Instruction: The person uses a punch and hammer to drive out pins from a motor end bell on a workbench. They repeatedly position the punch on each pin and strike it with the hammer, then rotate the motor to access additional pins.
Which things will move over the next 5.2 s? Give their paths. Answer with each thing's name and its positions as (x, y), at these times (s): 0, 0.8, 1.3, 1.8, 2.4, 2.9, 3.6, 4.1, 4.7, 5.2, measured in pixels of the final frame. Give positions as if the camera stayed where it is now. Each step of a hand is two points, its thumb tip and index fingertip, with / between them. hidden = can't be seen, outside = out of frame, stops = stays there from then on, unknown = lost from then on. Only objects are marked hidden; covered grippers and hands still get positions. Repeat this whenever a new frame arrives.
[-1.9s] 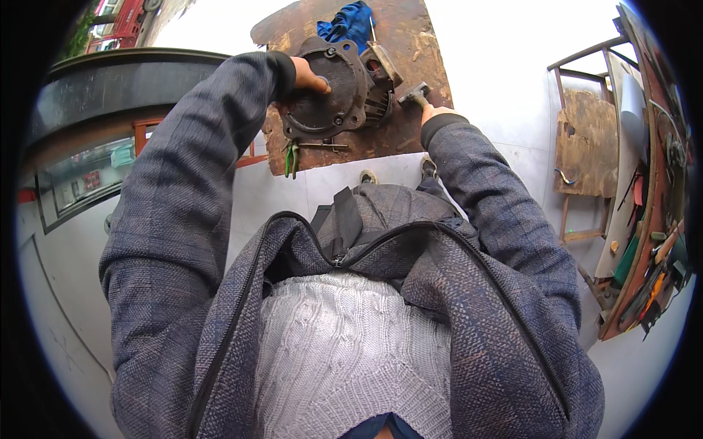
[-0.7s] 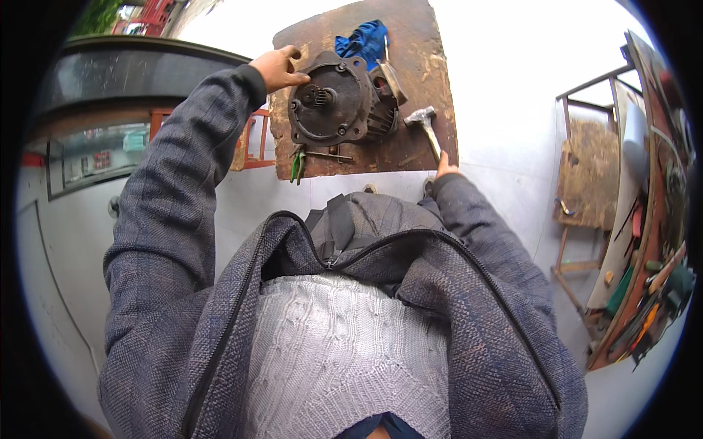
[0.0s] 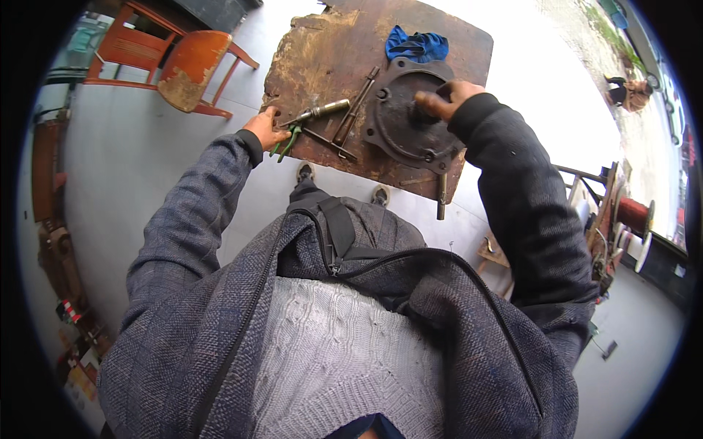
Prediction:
dark electric motor with flanged end bell: (417, 115) (435, 129) (437, 131) (442, 132) (439, 131) (435, 129) (443, 133) (439, 133) (433, 130) (448, 135)
left hand: (286, 133)/(275, 112) (255, 208)/(250, 203) (250, 203)/(246, 199) (249, 207)/(245, 204) (235, 217)/(230, 215) (241, 195)/(236, 191) (240, 193)/(234, 188) (230, 187)/(225, 183) (230, 179)/(224, 173) (237, 170)/(229, 160)
right hand: (429, 99)/(451, 100) (482, 129)/(491, 132) (483, 126)/(492, 129) (465, 121)/(476, 122) (451, 111)/(465, 109) (458, 120)/(469, 120) (465, 122)/(475, 121) (429, 110)/(439, 110) (426, 116)/(451, 109) (473, 224)/(488, 220)

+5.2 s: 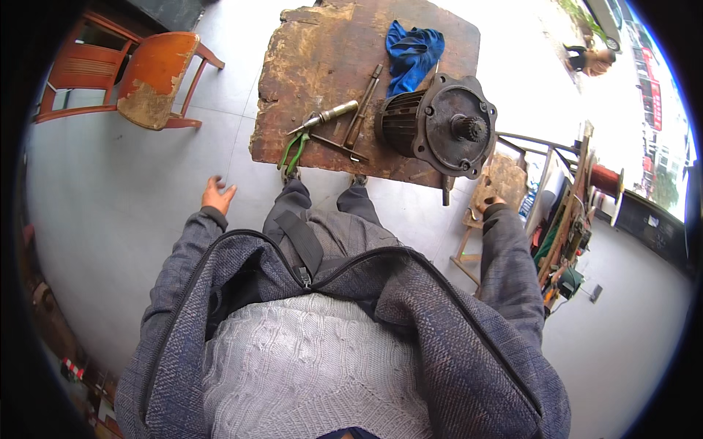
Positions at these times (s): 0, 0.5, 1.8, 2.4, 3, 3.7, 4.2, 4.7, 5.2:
dark electric motor with flanged end bell: (442, 125) (421, 133) (435, 130) (440, 126) (453, 126) stops
steel hammer: (446, 189) hidden (460, 93) (457, 96) (544, 150) (539, 194) (543, 211) (536, 213) (538, 214)
metal punch: (326, 115) (326, 115) (326, 115) (326, 115) (342, 110) (376, 46) (439, 64) (447, 82) (449, 86)
left hand: (234, 187)/(220, 178) (429, 146)/(399, 114) (422, 138)/(403, 112) (421, 135)/(402, 110) (343, 120)/(330, 99) (389, 53)/(380, 40) (450, 69)/(452, 59) (456, 95)/(458, 82) (447, 104)/(460, 93)
right hand: (475, 205)/(485, 199) (432, 172)/(444, 165) (484, 105)/(489, 107) (475, 113)/(480, 110) (542, 179)/(529, 193) (527, 223)/(507, 234) (523, 236)/(505, 244) (514, 238)/(499, 248) (516, 239)/(501, 249)

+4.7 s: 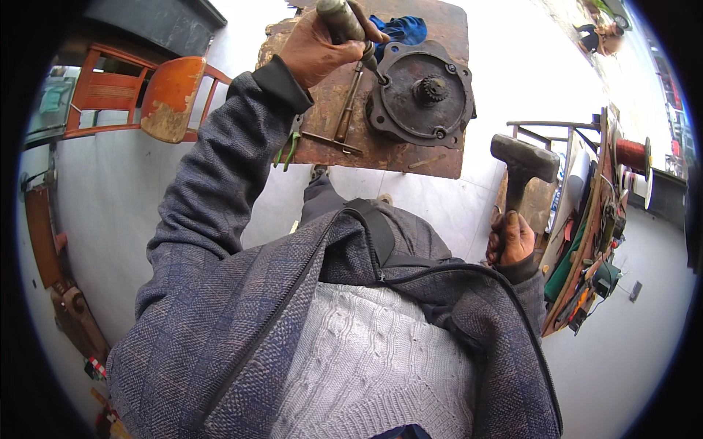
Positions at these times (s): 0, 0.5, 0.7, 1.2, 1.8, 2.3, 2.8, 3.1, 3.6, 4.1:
steel hammer: (522, 167) (518, 162) (513, 160) (509, 159) (506, 131) (523, 95) (510, 94) (503, 95) (497, 95) (493, 89)
metal punch: (351, 35) (354, 39) (346, 36) (349, 38) (384, 37) (377, 33) (363, 38) (361, 38) (356, 41) (359, 44)
left hand: (369, 45)/(365, 33) (363, 58)/(369, 41) (356, 49)/(356, 44) (359, 54)/(357, 47) (392, 61)/(400, 51) (391, 62)/(391, 51) (383, 64)/(394, 49) (381, 63)/(392, 46) (386, 67)/(388, 49) (379, 70)/(393, 53)
right hand: (512, 211)/(498, 227) (510, 210)/(497, 227) (507, 209)/(495, 225) (505, 208)/(492, 223) (506, 186)/(496, 205) (527, 165)/(513, 182) (517, 165)/(506, 180) (513, 164)/(501, 181) (509, 164)/(499, 181) (506, 160)/(500, 176)

